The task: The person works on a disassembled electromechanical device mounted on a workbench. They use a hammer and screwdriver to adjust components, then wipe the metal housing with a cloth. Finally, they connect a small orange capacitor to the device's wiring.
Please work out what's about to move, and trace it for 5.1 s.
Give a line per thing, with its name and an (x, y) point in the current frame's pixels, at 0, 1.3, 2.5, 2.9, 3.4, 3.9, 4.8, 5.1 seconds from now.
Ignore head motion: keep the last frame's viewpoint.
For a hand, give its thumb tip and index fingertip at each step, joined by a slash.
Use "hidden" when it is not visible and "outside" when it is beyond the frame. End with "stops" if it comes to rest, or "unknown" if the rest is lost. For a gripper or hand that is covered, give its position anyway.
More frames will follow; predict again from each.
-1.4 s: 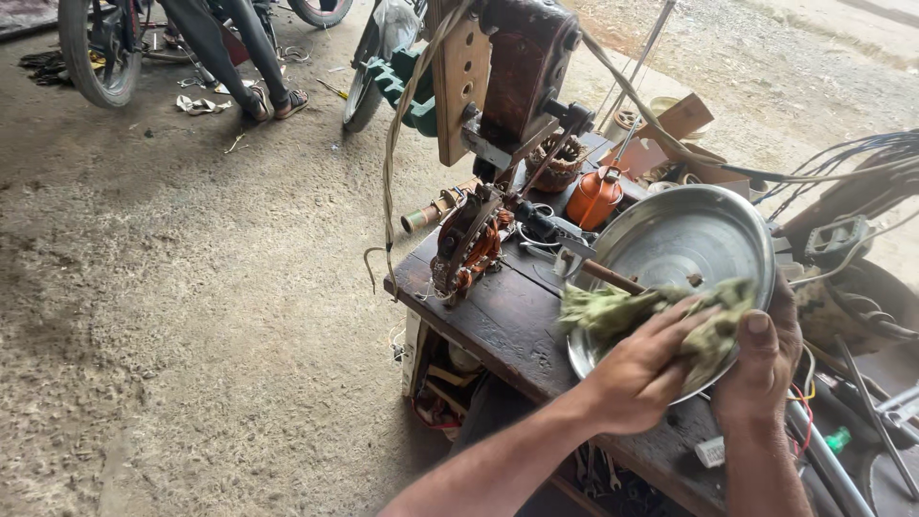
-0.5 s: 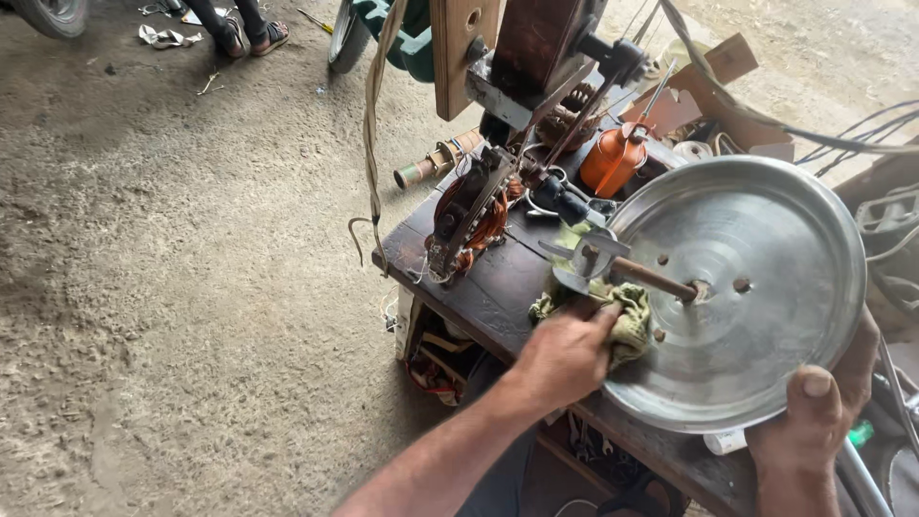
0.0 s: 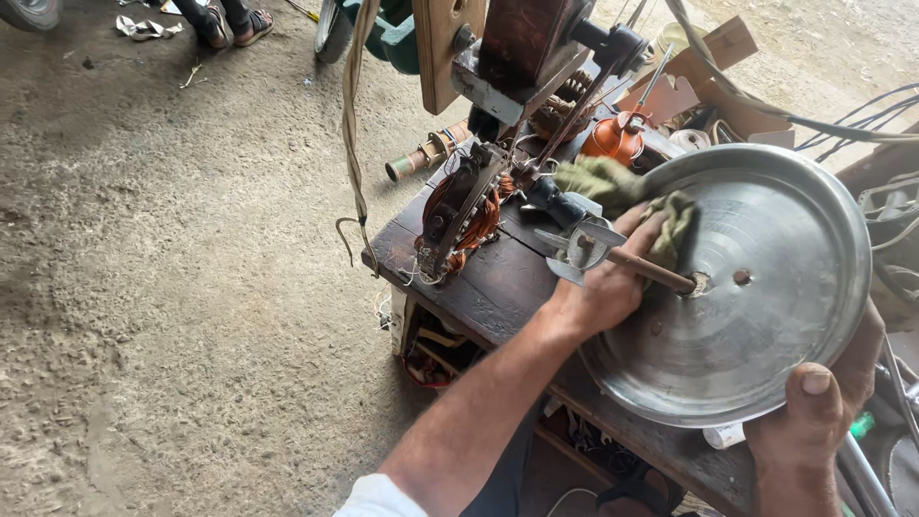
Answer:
olive green cloth rag: (632, 201) (630, 230) (512, 279) (581, 280) (523, 288) (527, 315) (740, 485) (879, 365)
electric motor with round steel dish and shaft: (725, 284) (763, 302) (760, 317) (772, 321) (758, 313) (780, 320) (837, 302) (743, 256)
left hand: (640, 261)/(660, 221) (637, 249)/(603, 203) (514, 285)/(512, 266) (584, 283)/(570, 254) (530, 281)/(518, 256) (530, 311)/(523, 291) (803, 454)/(784, 380) (743, 331)/(713, 296)
right hand: (813, 370)/(833, 280) (800, 367)/(827, 267) (784, 389)/(829, 287) (784, 396)/(832, 289) (772, 380)/(822, 288) (755, 379)/(826, 287) outside/(865, 485) outside

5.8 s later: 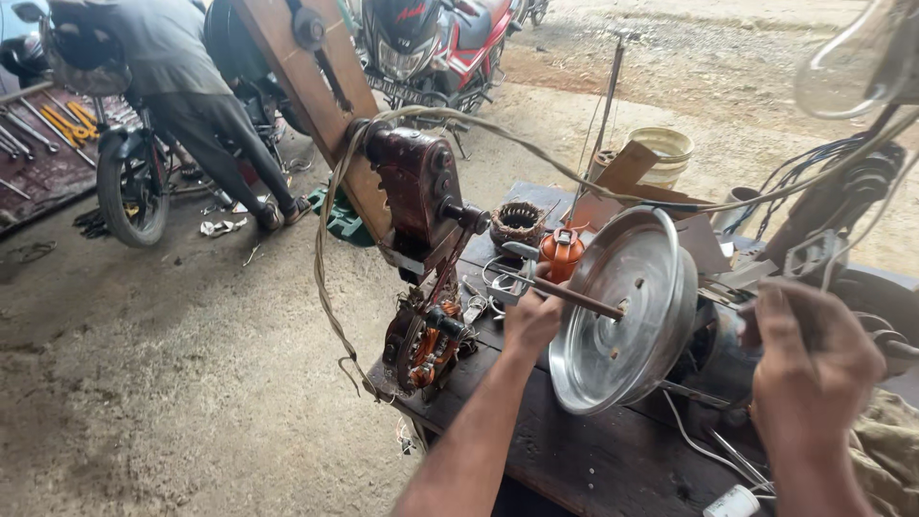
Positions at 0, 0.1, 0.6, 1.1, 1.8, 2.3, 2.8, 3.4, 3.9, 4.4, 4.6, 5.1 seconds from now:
electric motor with round steel dish and shaft: (649, 316) (649, 316) (649, 316) (649, 316) (649, 316) (649, 316) (643, 336) (621, 401) (622, 413) (624, 421) stops
orange oil can with long spout: (560, 254) (560, 253) (540, 355) (536, 420) (507, 451) outside outside outside outside outside outside outside
left hand: (564, 281)/(555, 273) (575, 273)/(562, 267) (545, 362)/(549, 347) (548, 412)/(541, 395) outside/(582, 504) (534, 484)/(541, 485) (555, 341)/(588, 340) (534, 375)/(565, 389) (545, 378)/(566, 385) (559, 401)/(572, 393) (556, 402)/(571, 391) (554, 408)/(567, 390)
right hand: (762, 302)/(755, 298) (734, 354)/(730, 344) outside/(616, 496) outside/(560, 509) (587, 497)/(595, 460) outside outside outside outside outside outside outside

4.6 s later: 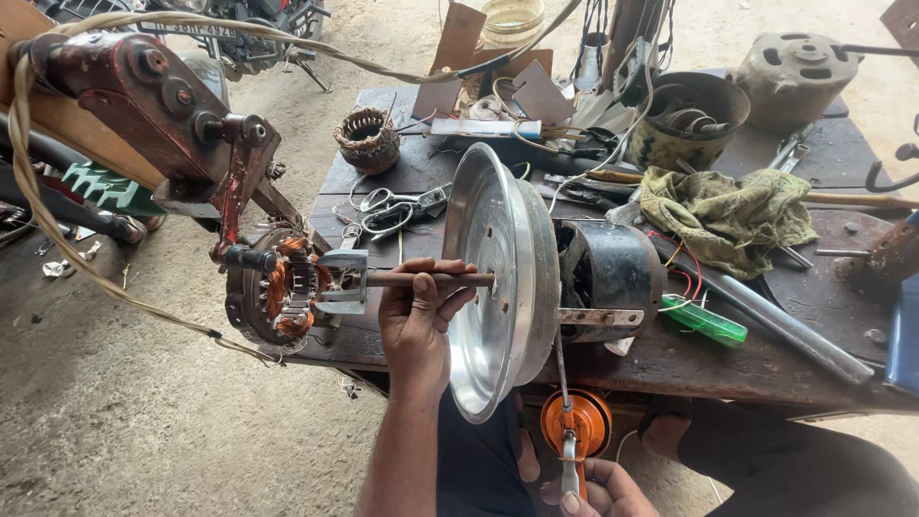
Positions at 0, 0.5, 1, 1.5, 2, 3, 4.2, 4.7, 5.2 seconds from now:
orange oil can with long spout: (574, 424) (565, 425) (560, 426) (559, 425) stops
left hand: (422, 279)/(436, 264) (424, 285)/(434, 265) (426, 286)/(435, 266) (426, 286)/(435, 267) (426, 287)/(436, 267) (426, 287)/(434, 267) (427, 287)/(433, 266) (428, 287)/(434, 275) (443, 290)/(441, 265)
right hand: (567, 483)/(579, 468) (561, 483)/(567, 468) (555, 482)/(562, 466) (554, 484)/(564, 466) (559, 485)/(564, 465) (555, 487)/(560, 466) stops

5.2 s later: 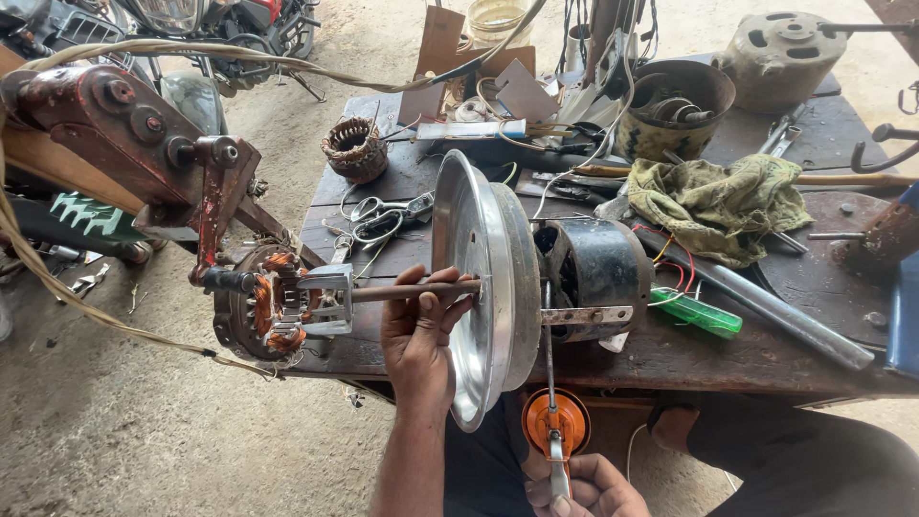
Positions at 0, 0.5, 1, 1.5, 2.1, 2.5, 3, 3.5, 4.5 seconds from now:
left hand: (429, 297)/(426, 272) (432, 297)/(422, 272) (436, 295)/(426, 276) (437, 295)/(430, 270) (439, 297)/(432, 276) (443, 293)/(438, 281) (442, 299)/(436, 276) (447, 299)/(432, 276) (430, 371)/(422, 361)

